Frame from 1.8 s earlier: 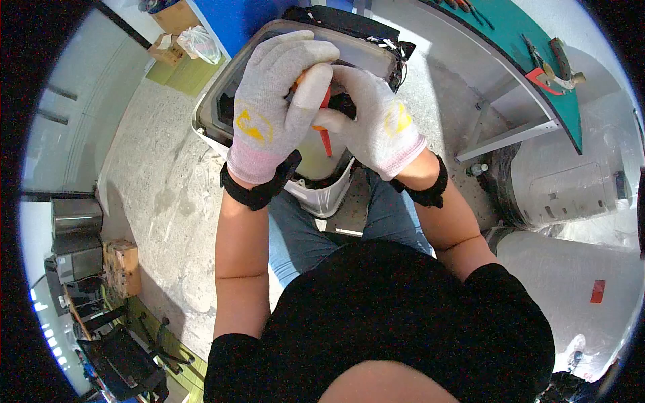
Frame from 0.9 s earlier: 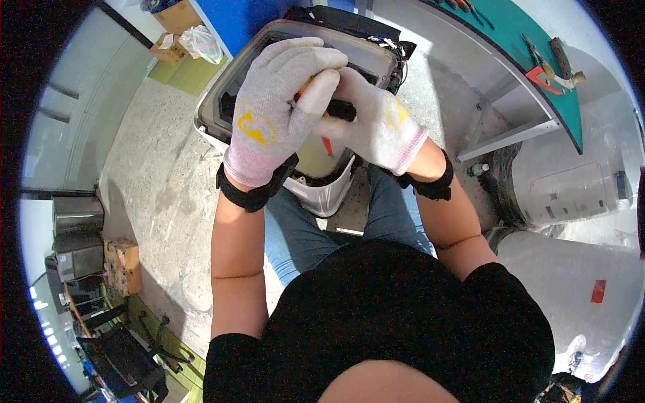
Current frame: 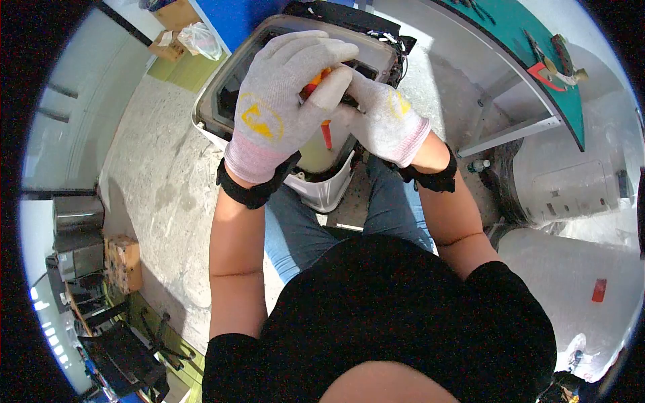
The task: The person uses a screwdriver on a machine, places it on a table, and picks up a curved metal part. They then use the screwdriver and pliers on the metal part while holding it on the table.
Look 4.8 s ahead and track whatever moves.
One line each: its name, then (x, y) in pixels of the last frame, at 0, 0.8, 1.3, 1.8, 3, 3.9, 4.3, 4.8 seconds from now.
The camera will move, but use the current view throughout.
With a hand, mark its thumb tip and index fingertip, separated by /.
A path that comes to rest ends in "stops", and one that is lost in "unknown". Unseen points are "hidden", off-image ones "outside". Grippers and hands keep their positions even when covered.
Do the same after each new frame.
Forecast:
red and orange screwdriver: (321, 99) (317, 102) (319, 109) (317, 106) (305, 106) (309, 102) (200, 82) (243, 114)
left hand: (344, 82)/(352, 57) (345, 86)/(346, 60) (344, 82)/(351, 54) (343, 93)/(339, 67) (329, 68)/(309, 71) (339, 92)/(320, 77) (152, 85)/(156, 92) (213, 126)/(200, 117)
right hand: (317, 121)/(319, 81) (317, 115)/(324, 71) (310, 119)/(322, 68) (320, 126)/(316, 93) (315, 131)/(311, 80) (322, 126)/(310, 99) (349, 108)/(345, 92) (348, 124)/(345, 112)

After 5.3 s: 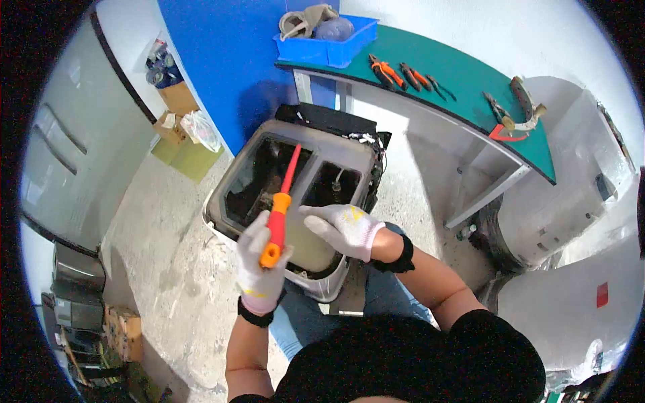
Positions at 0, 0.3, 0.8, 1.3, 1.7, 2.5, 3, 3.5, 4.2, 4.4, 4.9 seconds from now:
red and orange screwdriver: (281, 204) (304, 203) (298, 208) (313, 202) (324, 201) (331, 206) (325, 210) (331, 204) (331, 204) (331, 203) (337, 200)
left hand: (287, 247)/(267, 228) (313, 251)/(299, 238) (319, 267)/(303, 234) (319, 263)/(305, 231) (314, 242)/(301, 214) (312, 240)/(306, 224) stops
right hand: (308, 223)/(303, 215) (298, 229)/(301, 227) (291, 231)/(298, 230) (307, 226)/(315, 219) (319, 223)/(325, 220) (326, 222)/(329, 223) (321, 227)/(329, 226) (328, 210)/(331, 219) (327, 212)/(332, 219) (328, 211)/(331, 219) (328, 206)/(332, 217)

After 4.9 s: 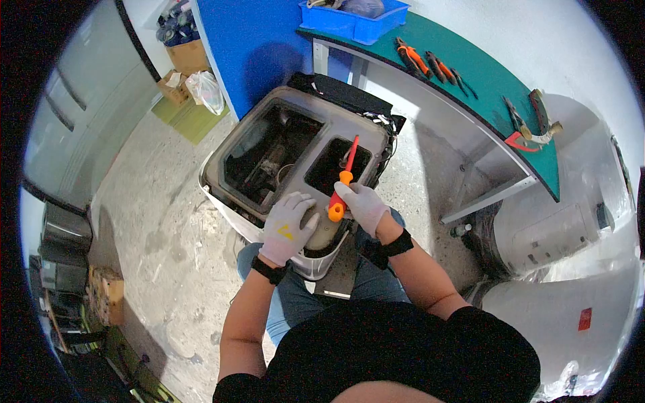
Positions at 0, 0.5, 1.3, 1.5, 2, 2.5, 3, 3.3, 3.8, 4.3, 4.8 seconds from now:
right hand: (336, 183)/(336, 194) (335, 182)/(335, 195) (343, 174)/(334, 191) (341, 175)/(335, 190) (343, 175)/(336, 188) (342, 175)/(336, 186) (345, 174)/(340, 184) (345, 174)/(339, 184) (346, 173)/(338, 186) (339, 174)/(334, 190) (345, 172)/(337, 186)

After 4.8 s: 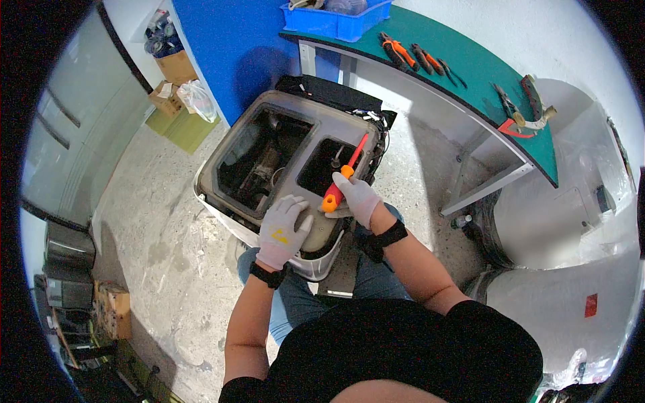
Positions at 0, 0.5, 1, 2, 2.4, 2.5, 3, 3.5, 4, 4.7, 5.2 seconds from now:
right hand: (336, 172)/(330, 187) (330, 175)/(331, 190) (328, 182)/(334, 189) (329, 181)/(329, 195) (327, 183)/(329, 196) (328, 182)/(330, 196) (327, 183)/(330, 196) (328, 181)/(329, 196) (329, 179)/(329, 195) (329, 182)/(332, 193) (331, 176)/(332, 194)

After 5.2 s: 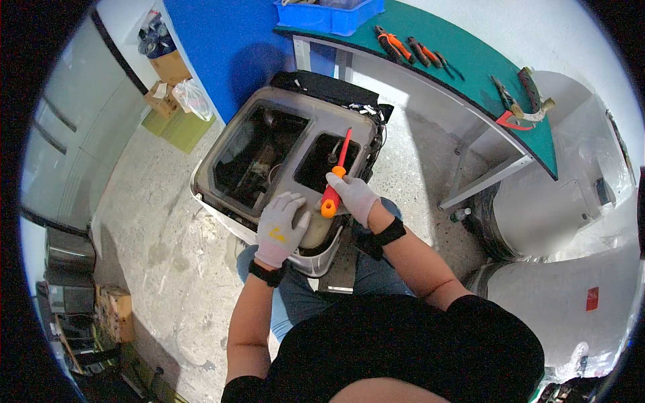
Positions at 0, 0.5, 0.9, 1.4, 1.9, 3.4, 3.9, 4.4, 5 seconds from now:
red and orange screwdriver: (339, 172) (337, 174) (332, 175) (329, 177) (303, 187) (298, 193) (315, 191) stops
left hand: (306, 213)/(302, 201) (307, 214)/(302, 200) (324, 225)/(314, 198) (325, 219)/(311, 191) (295, 210)/(286, 193) (287, 212)/(282, 199) (302, 208)/(298, 195) (306, 212)/(303, 196) (310, 212)/(304, 195)
right hand: (328, 172)/(329, 190) (325, 178)/(328, 192) (319, 185)/(330, 190) (315, 191)/(326, 193) (312, 215)/(316, 209) (312, 205)/(318, 203) stops

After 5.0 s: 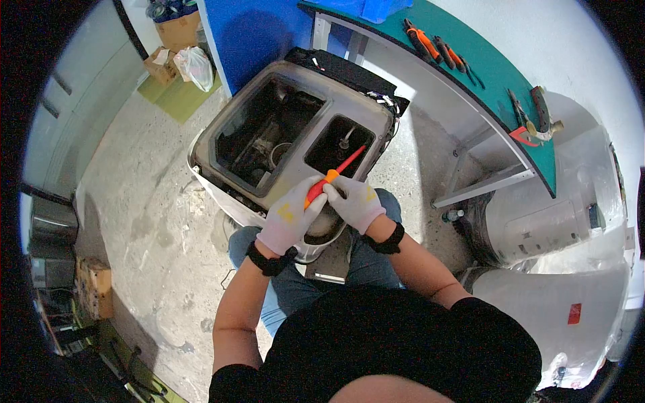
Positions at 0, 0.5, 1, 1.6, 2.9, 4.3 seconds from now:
left hand: (322, 198)/(317, 179) (324, 196)/(318, 183) (325, 205)/(313, 184) (328, 203)/(314, 192) (321, 195)/(305, 187) (320, 197)/(309, 201)

